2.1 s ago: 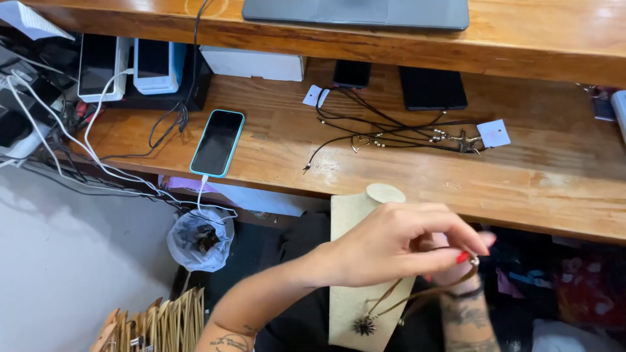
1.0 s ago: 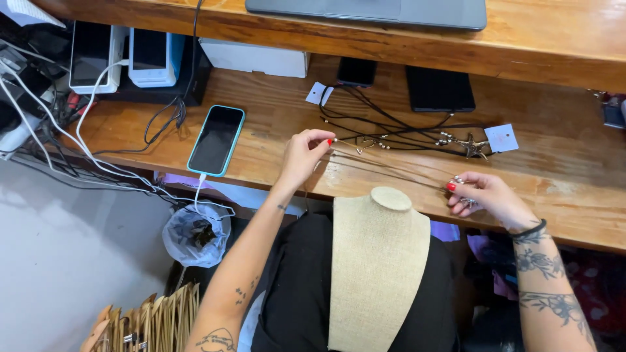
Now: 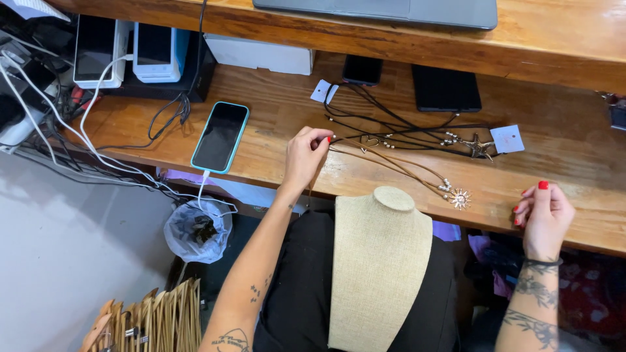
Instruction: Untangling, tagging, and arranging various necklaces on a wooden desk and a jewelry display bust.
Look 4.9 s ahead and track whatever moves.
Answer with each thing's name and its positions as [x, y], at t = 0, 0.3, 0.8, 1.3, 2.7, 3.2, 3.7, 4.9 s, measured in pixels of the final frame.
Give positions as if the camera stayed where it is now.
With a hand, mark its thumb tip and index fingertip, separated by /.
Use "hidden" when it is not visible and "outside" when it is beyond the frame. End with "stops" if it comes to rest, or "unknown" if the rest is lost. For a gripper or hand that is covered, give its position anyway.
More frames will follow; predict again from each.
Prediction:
brown cord necklace with sun pendant: [396, 167] [397, 167] [397, 168] [397, 168] [397, 168] [399, 168] [514, 189] [379, 285]
left hand: [327, 140]/[333, 136] [326, 140]/[332, 136] [326, 141]/[332, 137] [326, 140]/[332, 136] [329, 141]/[333, 139] [338, 136]/[342, 129] [558, 150]/[570, 143] [388, 205]/[393, 196]
right hand: [545, 181]/[528, 197] [533, 180]/[513, 194] [536, 180]/[513, 193] [533, 179]/[512, 193] [530, 180]/[510, 193] [529, 179]/[509, 193] [527, 164]/[553, 122] [417, 222]/[413, 220]

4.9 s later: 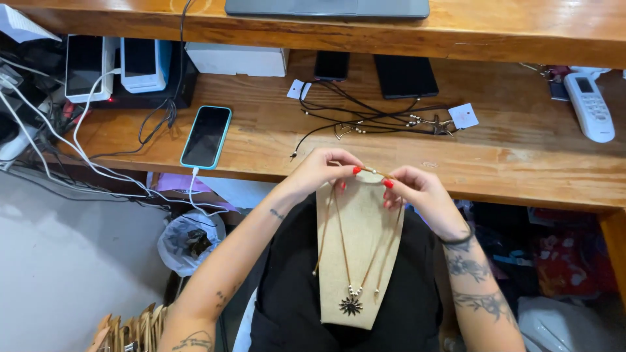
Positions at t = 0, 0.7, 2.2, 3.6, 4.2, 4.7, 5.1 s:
brown cord necklace with sun pendant: [358, 244] [358, 218] [346, 209] stops
black cord necklace with heart pendant: [381, 122] [381, 122] [381, 125] [380, 125] [331, 130] [238, 258] [280, 300]
left hand: [358, 173]/[362, 165] [356, 166]/[360, 160] [299, 135]/[301, 133] [298, 135]/[301, 135] [343, 121]/[348, 121] [249, 213]/[264, 214] [282, 299]/[322, 300]
right hand: [385, 184]/[382, 184] [387, 174]/[382, 157] [471, 119]/[475, 122] [470, 136]/[471, 138] [346, 82]/[355, 83] [303, 259]/[307, 255] [330, 282]/[336, 278]

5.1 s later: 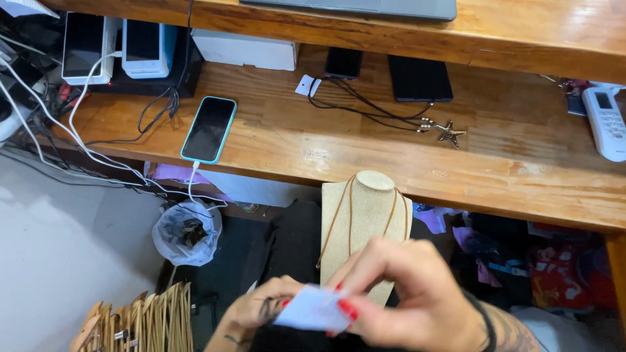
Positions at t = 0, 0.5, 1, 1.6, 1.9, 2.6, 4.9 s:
black cord necklace with heart pendant: [284, 311] [390, 242] [368, 233] [368, 239] [367, 240] [365, 249] [365, 249]
black cord necklace with starfish pendant: [376, 111] [376, 111] [376, 111] [376, 111] [376, 111] [376, 111] [503, 172]
left hand: [283, 306]/[323, 306] [337, 336]/[360, 339] [351, 278]/[376, 280] [354, 312]/[359, 288] [343, 323]/[352, 303] [289, 94]/[289, 91] outside/[540, 69]
right hand: [344, 303]/[348, 298] [484, 149]/[493, 154] [393, 141]/[392, 143] [374, 160]/[378, 161] [372, 164]/[375, 160] [418, 149]/[399, 159] [441, 269]/[407, 213]

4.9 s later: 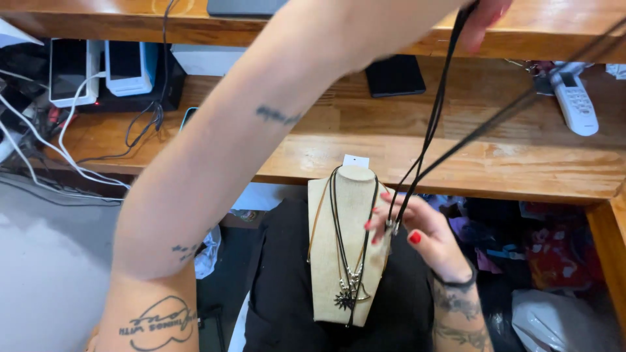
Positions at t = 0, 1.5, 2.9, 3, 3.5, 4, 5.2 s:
black cord necklace with starfish pendant: [440, 137] [352, 238] [306, 266] [315, 266] [366, 133] [353, 107] [371, 84]
left hand: outside/[437, 36] [357, 162]/[351, 147] [335, 237]/[385, 163] [340, 259]/[410, 234] [328, 207]/[332, 216] [314, 121]/[307, 135] [361, 156]/[347, 145]
right hand: [411, 241]/[380, 195] [367, 307]/[363, 286] [412, 216]/[418, 223] [433, 189]/[443, 185] [547, 39]/[519, 49] [448, 105]/[453, 106] [463, 110]/[471, 100]

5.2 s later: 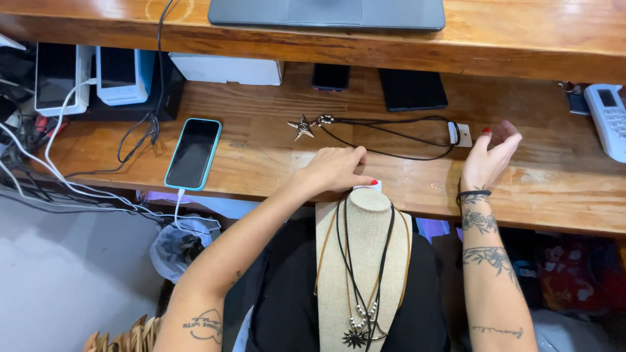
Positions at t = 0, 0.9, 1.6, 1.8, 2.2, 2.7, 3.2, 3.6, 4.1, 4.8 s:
black cord necklace with heart pendant: [367, 266] [374, 258] [393, 277] [402, 253] [413, 175] [375, 160] [369, 160] [363, 147] [362, 145] [371, 149]
left hand: [375, 182]/[360, 167] [393, 164]/[391, 164] [404, 178]/[400, 171] [394, 166]/[391, 156] [334, 111]/[333, 106] [296, 130]/[294, 120] [295, 126]/[291, 119] [287, 107]/[283, 102] [280, 105]/[274, 101] [262, 105]/[265, 99]
right hand: [490, 134]/[500, 124] [494, 139]/[505, 127] [388, 350]/[351, 333] [410, 338]/[388, 334] [465, 211]/[451, 218] [415, 177]/[417, 183] [417, 177]/[413, 180] [428, 165]/[424, 162] [458, 161]/[447, 160] [495, 146]/[486, 150]

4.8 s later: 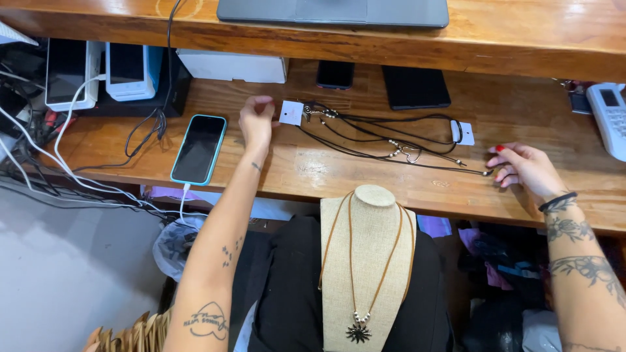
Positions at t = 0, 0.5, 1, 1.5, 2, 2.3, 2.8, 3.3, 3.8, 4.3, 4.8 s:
brown cord necklace with sun pendant: [368, 267] [368, 267] [372, 262] [377, 283] [432, 223] [434, 185] [425, 144] [414, 175] stops
left hand: [268, 105]/[271, 100] [372, 182]/[340, 194] [379, 184]/[376, 187] [359, 247]/[394, 213] [368, 296]/[375, 314] [339, 228]/[348, 243] [337, 163]/[343, 166] [341, 169]/[347, 161] [344, 175]/[345, 168] [310, 150]/[317, 149] [318, 156]/[325, 155]
right hand: [500, 148]/[490, 152] [512, 144]/[500, 152] [512, 147]/[499, 150] [403, 265]/[402, 269] [503, 173]/[503, 168] [536, 145]/[526, 149] [504, 121]/[503, 133] [490, 168]/[488, 179] [481, 182]/[489, 180] [490, 182]/[507, 174] [491, 182]/[501, 170]

